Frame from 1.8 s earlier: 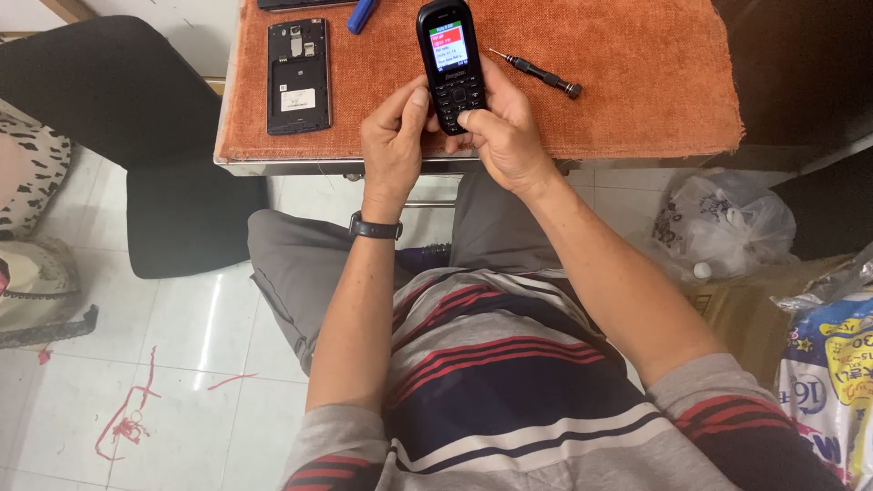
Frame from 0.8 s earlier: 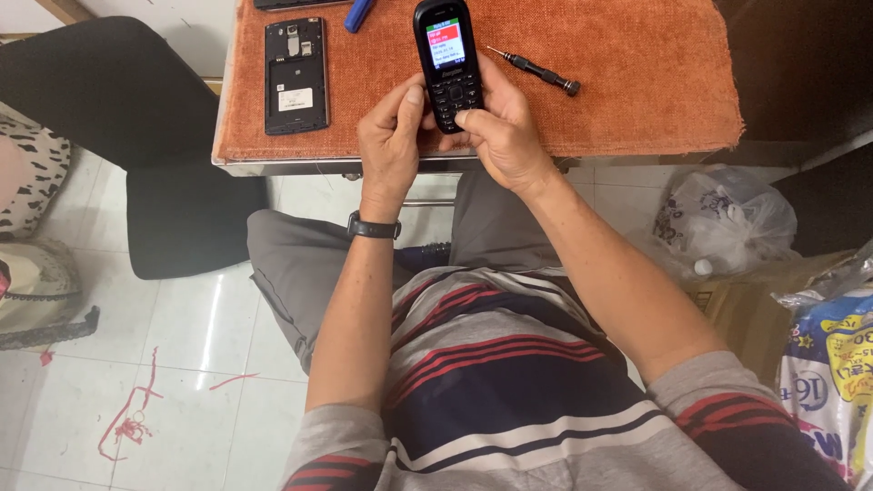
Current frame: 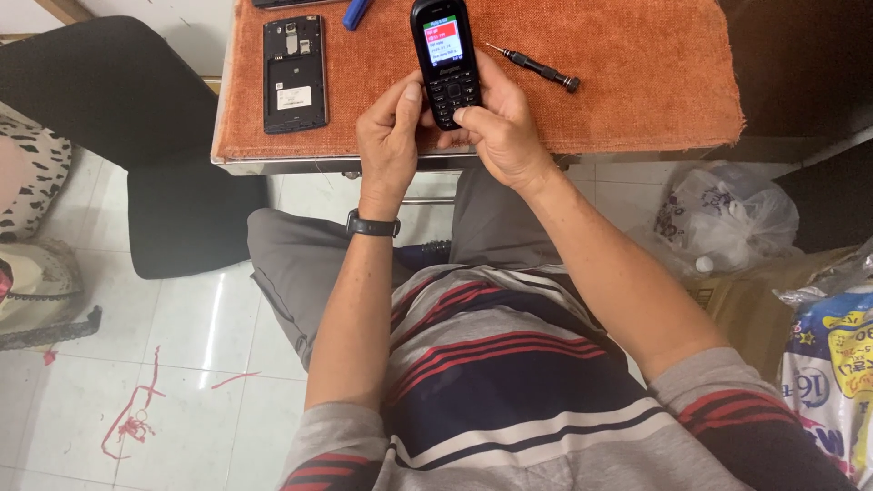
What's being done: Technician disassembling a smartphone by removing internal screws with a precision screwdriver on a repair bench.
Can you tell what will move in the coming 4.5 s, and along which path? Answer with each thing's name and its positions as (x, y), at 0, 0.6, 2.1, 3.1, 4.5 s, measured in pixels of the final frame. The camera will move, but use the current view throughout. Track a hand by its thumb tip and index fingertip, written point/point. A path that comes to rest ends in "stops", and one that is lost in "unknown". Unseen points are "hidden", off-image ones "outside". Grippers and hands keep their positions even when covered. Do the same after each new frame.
right hand: (451, 113)/(445, 51) (459, 90)/(442, 52) (459, 90)/(442, 58) (454, 112)/(438, 57) (464, 100)/(437, 58)

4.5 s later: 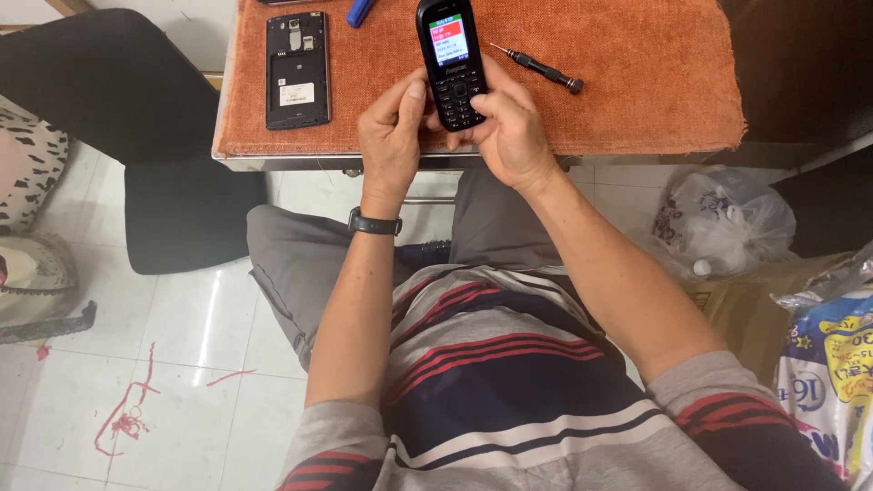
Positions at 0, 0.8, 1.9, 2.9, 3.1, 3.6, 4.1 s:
right hand: (470, 99)/(443, 57) (474, 102)/(446, 54) (475, 106)/(447, 54) (464, 117)/(442, 56) (461, 125)/(444, 53) stops

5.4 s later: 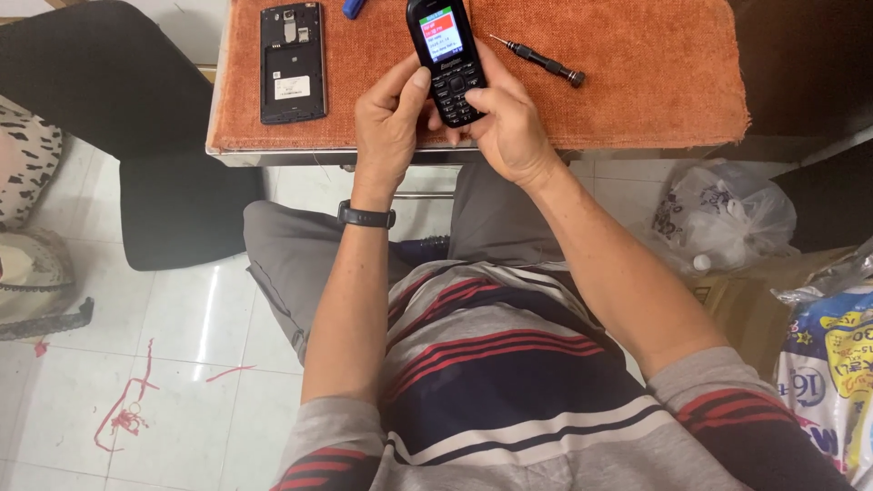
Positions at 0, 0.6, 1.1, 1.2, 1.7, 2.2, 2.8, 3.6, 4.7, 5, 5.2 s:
black keypad phone: (447, 57) (441, 59) (414, 71) (415, 65) (418, 59) (401, 12) outside outside outside stops
left hand: (425, 75)/(433, 46) (417, 74)/(427, 56) (359, 31)/(415, 15) (352, 12)/(416, 22) outside outside outside outside outside outside outside
right hand: (467, 92)/(443, 39) (458, 92)/(437, 39) (434, 102)/(426, 44) (436, 119)/(426, 49) (433, 120)/(418, 69) (417, 70)/(402, 39) outside outside outside outside outside

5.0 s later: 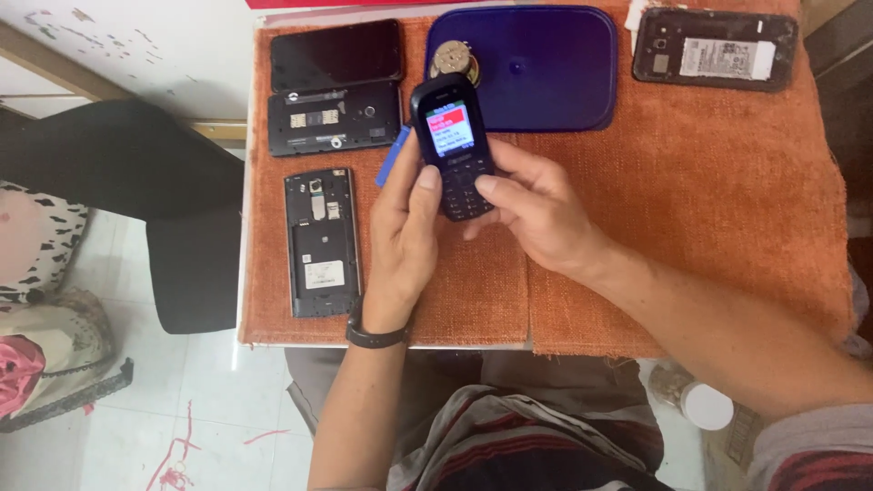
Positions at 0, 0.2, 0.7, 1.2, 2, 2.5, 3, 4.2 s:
black keypad phone: (454, 147) (456, 150) (450, 151) (442, 143) (375, 28) (359, 50) stops
backless black smartphone with small white label: (323, 241) (323, 241) (323, 241) (323, 241) (323, 241) (323, 241) (319, 241) (456, 276)
left hand: (429, 174)/(419, 125) (427, 175)/(423, 125) (478, 185)/(422, 111) (482, 157)/(433, 97) (376, 54)/(391, 17) (381, 99)/(383, 38) (370, 277)/(293, 245) (486, 318)/(454, 281)
right hand: (477, 184)/(451, 142) (481, 185)/(453, 144) (475, 191)/(455, 134) (466, 198)/(444, 173) (427, 267)/(397, 235) (425, 271)/(399, 259) (417, 200)/(374, 192) (571, 254)/(578, 225)

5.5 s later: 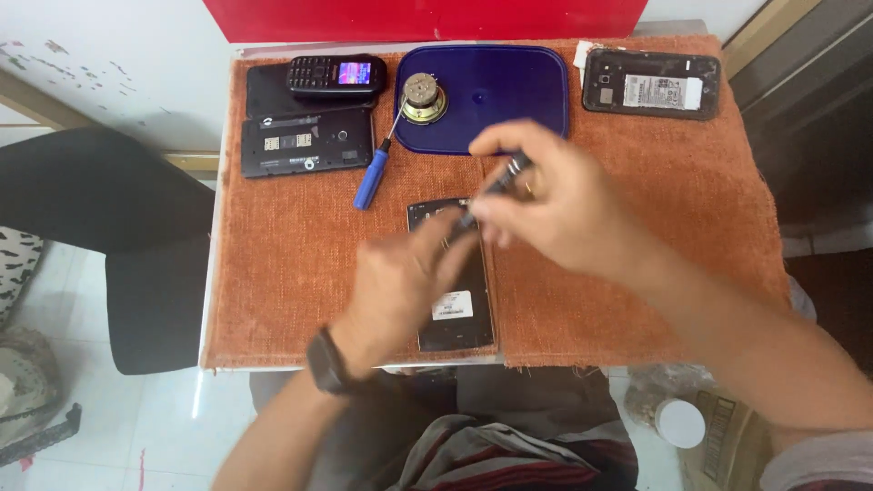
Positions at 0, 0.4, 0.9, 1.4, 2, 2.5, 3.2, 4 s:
black precision screwdriver: (488, 196) (505, 74) (497, 70) (495, 76) (498, 74) (497, 76) (498, 77) (506, 71)
left hand: (476, 243)/(458, 219) (426, 199)/(422, 199) (425, 198)/(422, 192) (424, 199)/(420, 197) (423, 199)/(421, 196) (424, 200)/(423, 194) (421, 184)/(418, 180) (442, 74)/(443, 82)
right hand: (477, 211)/(474, 154) (510, 66)/(527, 47) (503, 67)/(522, 36) (503, 72)/(520, 40) (506, 70)/(525, 38) (502, 71)/(520, 40) (503, 71)/(519, 41) (512, 69)/(533, 37)

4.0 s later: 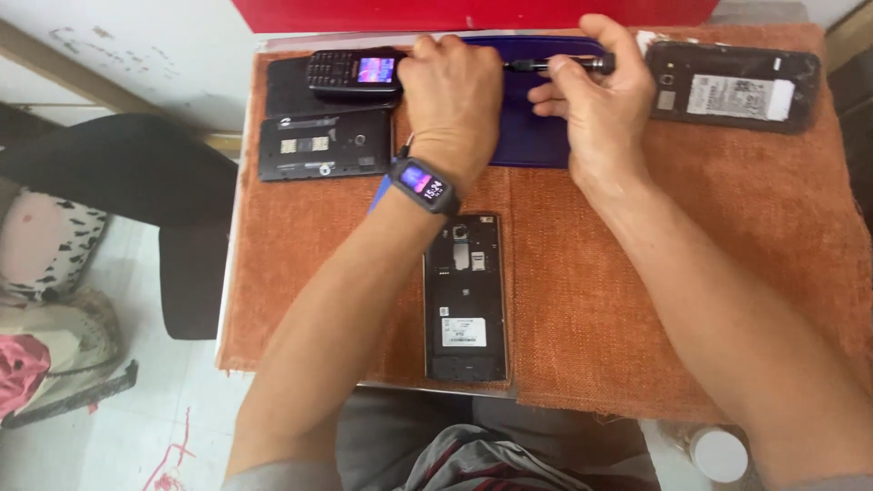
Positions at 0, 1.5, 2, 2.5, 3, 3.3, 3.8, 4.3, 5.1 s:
black precision screwdriver: (543, 64) (551, 61) (522, 175) (517, 171) (508, 168) (505, 170) (501, 177) (513, 159) (492, 164)
left hand: (471, 64)/(474, 72) (414, 119)/(422, 129) (409, 202)/(414, 211) (421, 194)/(428, 185) (410, 189)/(425, 174) (411, 192)/(417, 161) (407, 181)/(410, 160) (351, 216)/(372, 222) (386, 355)/(403, 341)
right hand: (550, 61)/(578, 23) (564, 53)/(587, 38) (534, 160)/(550, 100) (528, 154)/(556, 95) (516, 157)/(551, 94) (513, 160)/(546, 99) (511, 170)/(535, 116) (522, 144)/(541, 101) (493, 158)/(506, 120)

